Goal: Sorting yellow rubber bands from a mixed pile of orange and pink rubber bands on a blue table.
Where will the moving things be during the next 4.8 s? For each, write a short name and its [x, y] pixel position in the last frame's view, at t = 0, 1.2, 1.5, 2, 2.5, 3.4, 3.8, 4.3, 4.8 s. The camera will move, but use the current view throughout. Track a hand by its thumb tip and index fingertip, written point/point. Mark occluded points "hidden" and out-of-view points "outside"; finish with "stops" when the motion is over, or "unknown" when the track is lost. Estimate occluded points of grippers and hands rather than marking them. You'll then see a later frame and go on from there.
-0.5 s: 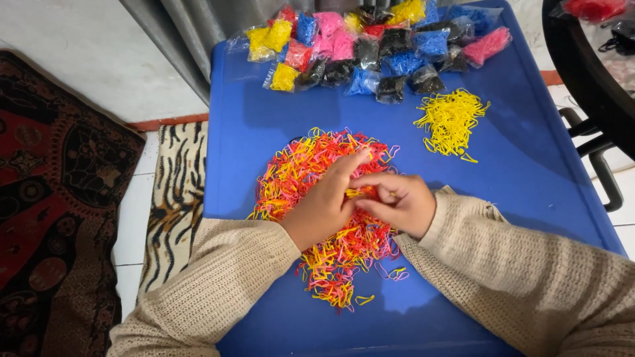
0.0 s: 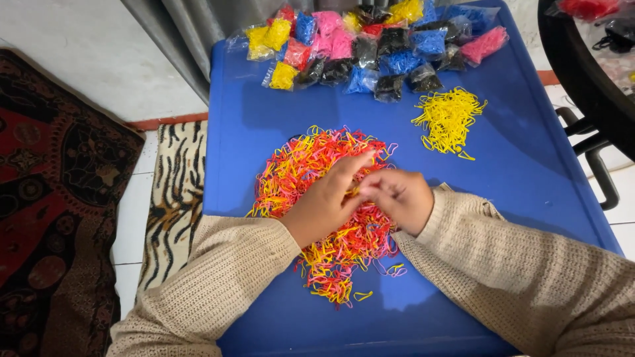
small bunch of yellow rubber bands: [355, 191] [362, 179] [362, 178] [362, 178] [361, 177] [376, 172] [466, 117] hidden hidden
left hand: [364, 189]/[373, 147] [353, 177]/[348, 147] [356, 178]/[350, 154] [356, 176]/[348, 156] [352, 171]/[348, 159] [352, 173]/[354, 176] [352, 175]/[354, 156] [375, 217]/[386, 203] [379, 219]/[383, 204]
right hand: [361, 189]/[358, 184] [366, 187]/[368, 173] [367, 181]/[367, 181] [368, 182]/[363, 181] [365, 185]/[364, 184] [379, 175]/[377, 176] [463, 116]/[455, 103] [467, 144]/[464, 138] [417, 199]/[389, 173]

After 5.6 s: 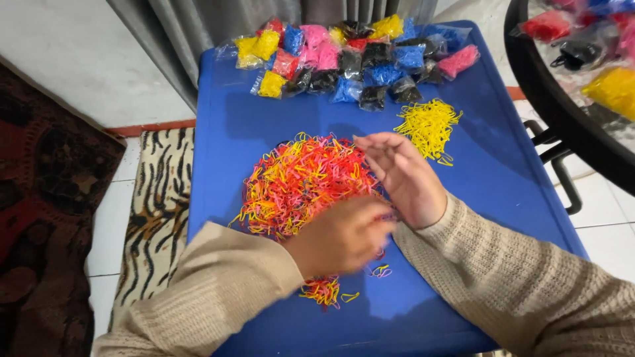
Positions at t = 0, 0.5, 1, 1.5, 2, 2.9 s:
mixed pile of orange, pink and yellow rubber bands: [314, 205] [313, 203] [319, 206] [317, 201] [327, 199] [325, 189]
left hand: [387, 240]/[400, 223] [385, 245]/[381, 216] [265, 165]/[257, 138] [277, 182]/[270, 145] [322, 264]/[288, 170] [333, 208]/[319, 163]
right hand: [400, 157]/[374, 137] [374, 195]/[363, 177] [361, 347]/[320, 315] [321, 251]/[291, 234] [374, 269]/[393, 178] [351, 236]/[334, 186]

